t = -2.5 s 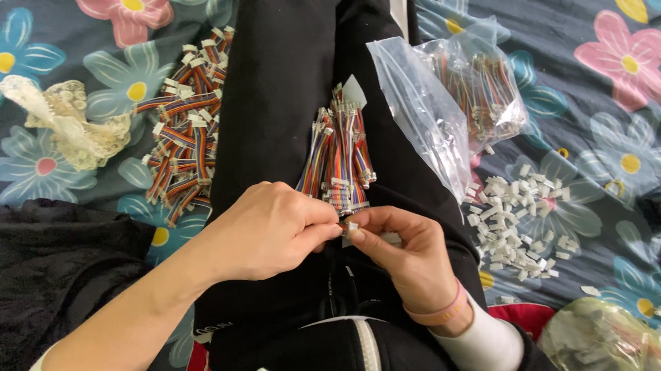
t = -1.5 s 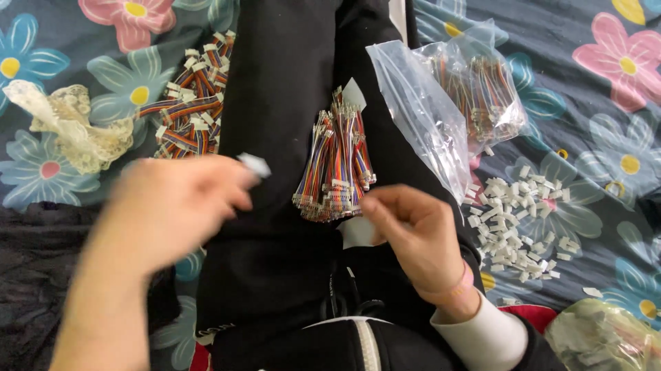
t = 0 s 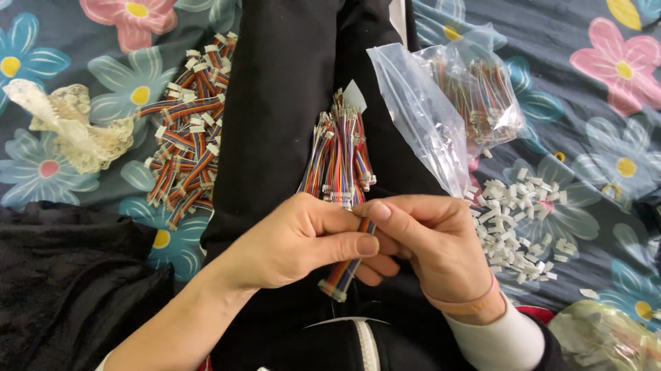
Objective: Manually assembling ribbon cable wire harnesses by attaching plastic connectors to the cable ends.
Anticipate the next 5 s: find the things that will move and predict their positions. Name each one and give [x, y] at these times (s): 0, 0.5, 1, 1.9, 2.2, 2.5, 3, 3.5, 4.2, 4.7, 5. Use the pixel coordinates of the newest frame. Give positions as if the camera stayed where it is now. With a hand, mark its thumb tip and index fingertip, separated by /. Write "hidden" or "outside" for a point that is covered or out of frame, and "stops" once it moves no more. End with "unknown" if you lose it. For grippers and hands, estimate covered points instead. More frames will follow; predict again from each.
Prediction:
rainbow ribbon cable: [348, 262] [327, 220] [333, 246] [326, 263] [317, 259] [312, 259] [310, 257] [314, 251] [323, 239] stops
white plastic connector: hidden [381, 211] [364, 214] [361, 250] [359, 247] [361, 247] [358, 245] [358, 246] [358, 231] stops
left hand: [374, 247]/[394, 251] [351, 212]/[359, 221] [351, 245]/[359, 251] [352, 267]/[355, 279] [343, 264]/[342, 276] [343, 262]/[340, 274] [344, 257]/[339, 271] [344, 256]/[336, 269] [350, 253]/[346, 260] [353, 249]/[325, 257] [346, 239]/[321, 266]
right hand: [376, 210]/[355, 216] [387, 222]/[362, 188] [375, 228]/[356, 211] [359, 248]/[343, 242] [366, 251]/[355, 246] [369, 253]/[357, 245] [366, 250]/[355, 245] [365, 246]/[356, 241] [359, 235]/[356, 232] [360, 236]/[357, 233] [354, 237]/[354, 232]

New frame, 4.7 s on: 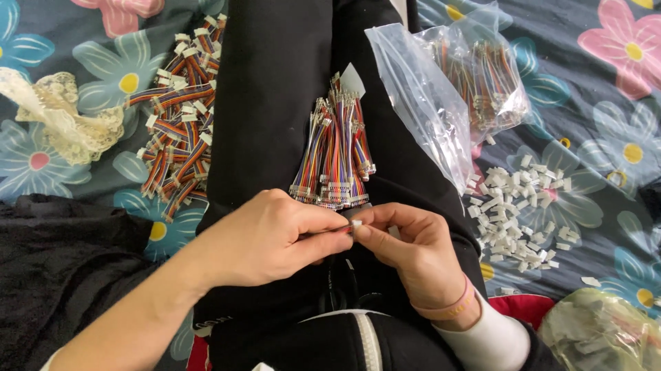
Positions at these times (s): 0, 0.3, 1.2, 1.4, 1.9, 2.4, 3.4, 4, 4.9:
rainbow ribbon cable: [318, 234] [321, 230] [203, 142] [178, 122] stops
rainbow ribbon cable: hidden hidden hidden hidden [332, 116] [332, 113] [336, 204] [338, 205] [329, 238]
white plastic connector: [356, 225] [353, 225] [217, 120] [184, 95] stops
white plastic connector: hidden hidden hidden hidden hidden hidden hidden [382, 196] [365, 223]
left hand: [349, 242]/[320, 251] [341, 232]/[316, 260] [265, 153]/[253, 156] [351, 180]/[317, 186] [346, 154]/[315, 162] [341, 154]/[328, 158] [358, 187]/[379, 182] [364, 203]/[370, 213] [356, 232]/[350, 259]
right hand: [356, 228]/[353, 225] [351, 229]/[350, 224] [379, 190]/[362, 188] [387, 187]/[372, 182] [373, 188]/[362, 168] [351, 150]/[350, 139] [393, 197]/[372, 201] [398, 190]/[367, 155] [370, 228]/[353, 219]

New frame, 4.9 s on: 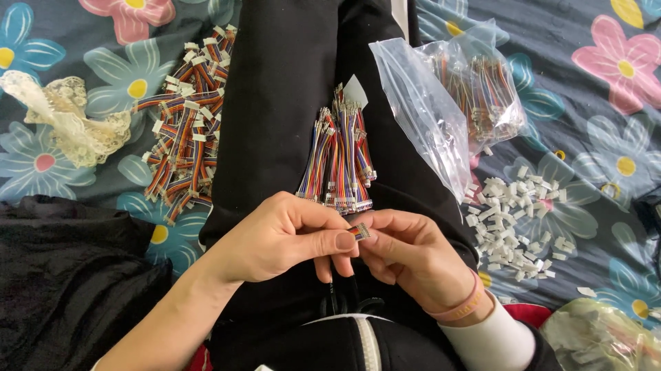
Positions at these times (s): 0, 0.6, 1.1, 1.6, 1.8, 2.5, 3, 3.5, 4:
rainbow ribbon cable: [328, 245] [321, 255] [318, 251] [315, 247] [316, 249] [316, 237] [326, 238] stops
left hand: [355, 240]/[349, 266] [350, 258]/[347, 272] [349, 252]/[336, 274] [348, 254]/[343, 268] [346, 252]/[337, 268] [350, 245]/[338, 262] [348, 226]/[343, 249] [350, 241]/[322, 251] [342, 231]/[308, 250]
right hand: [368, 236]/[352, 227] [369, 245]/[361, 242] [371, 243]/[359, 237] [370, 237]/[358, 231] [367, 243]/[357, 232] [356, 231]/[354, 225] [361, 231]/[357, 226] [362, 228]/[359, 225] [355, 234]/[353, 228]

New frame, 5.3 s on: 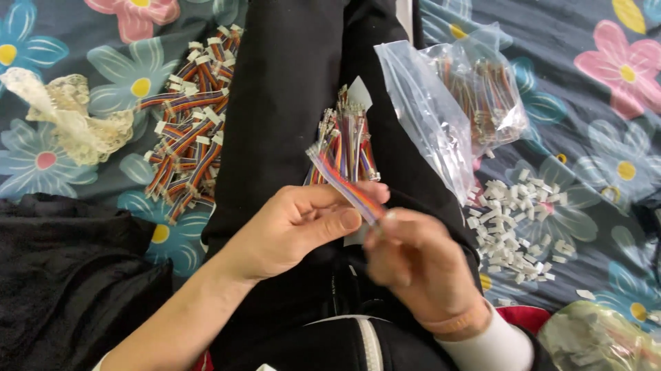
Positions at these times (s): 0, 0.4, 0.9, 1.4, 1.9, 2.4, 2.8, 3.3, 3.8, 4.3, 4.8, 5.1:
rainbow ribbon cable: [347, 188] [364, 188] [338, 215] [344, 258] [335, 231] [337, 246] [332, 259] [332, 264] [317, 262] [320, 256] [327, 238] [328, 237]
white plastic connector: hidden hidden hidden hidden [384, 228] [377, 217] [368, 241] [368, 255] [369, 250] [364, 249] [364, 229] [363, 226]
left hand: [355, 217]/[380, 209] [372, 234]/[391, 211] [349, 197]/[370, 199] [375, 233]/[387, 247] [354, 223]/[362, 231] [358, 244]/[363, 251] [356, 254]/[358, 265] [358, 270]/[367, 273] [351, 262]/[347, 276] [351, 259]/[341, 272] [360, 246]/[351, 265] [353, 233]/[339, 261]
right hand: [389, 221]/[372, 245] [369, 228]/[355, 246] [369, 237]/[359, 248] [371, 206]/[361, 216] [381, 214]/[362, 180] [384, 214]/[382, 212] [372, 240]/[357, 234] [369, 259]/[357, 248] [371, 254]/[359, 247] [367, 251]/[361, 246] [364, 234]/[359, 228] [362, 230]/[357, 227]

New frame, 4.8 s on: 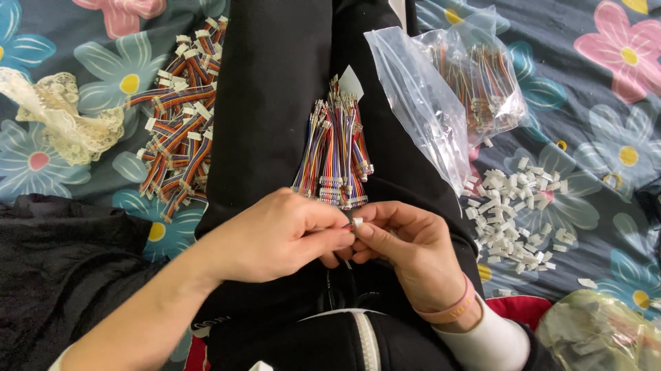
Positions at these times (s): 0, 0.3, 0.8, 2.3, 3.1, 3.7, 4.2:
rainbow ribbon cable: [318, 233] [319, 232] [322, 231] [339, 211] [172, 123] stops
rainbow ribbon cable: hidden hidden hidden hidden [311, 163] [299, 168] [329, 167]
white plastic connector: [356, 223] [355, 220] [355, 221] [361, 211] [162, 96] stops
left hand: [353, 241]/[345, 260] [346, 227]/[332, 256] [344, 228]/[319, 257] [349, 211]/[344, 228] [288, 191]/[278, 213] [260, 176]/[260, 190] [291, 196]/[292, 201]
right hand: [359, 228]/[354, 221] [357, 224]/[351, 221] [356, 226]/[351, 220] [364, 216]/[358, 208] [331, 209]/[297, 199] [308, 215]/[295, 188] [315, 243]/[285, 230]

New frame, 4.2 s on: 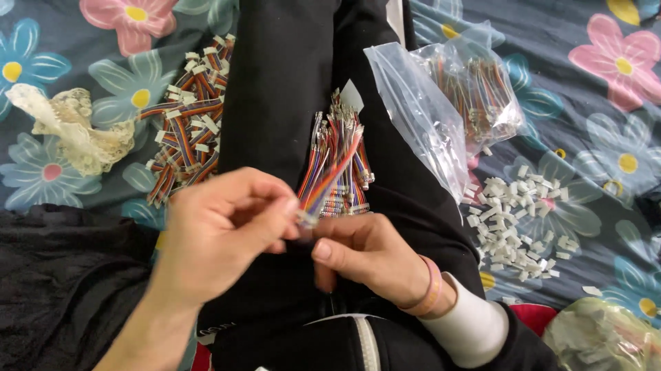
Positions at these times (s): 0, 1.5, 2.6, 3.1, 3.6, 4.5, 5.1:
rainbow ribbon cable: [330, 177] [326, 247] [305, 265] [303, 262] [304, 260] [319, 240] [320, 233]
white plastic connector: hidden hidden [355, 243] [357, 245] [356, 244] [353, 229] [349, 227]
left hand: [294, 205]/[296, 210] [357, 229]/[363, 236] [341, 265]/[337, 277] [341, 261]/[340, 272] [342, 260]/[335, 273] [342, 241]/[325, 265] [340, 233]/[311, 257]
right hand: [318, 250]/[289, 239] [361, 199]/[345, 211] [363, 245]/[349, 239] [363, 247]/[350, 244] [361, 245]/[353, 241] [355, 233]/[351, 228] [350, 231]/[346, 226]

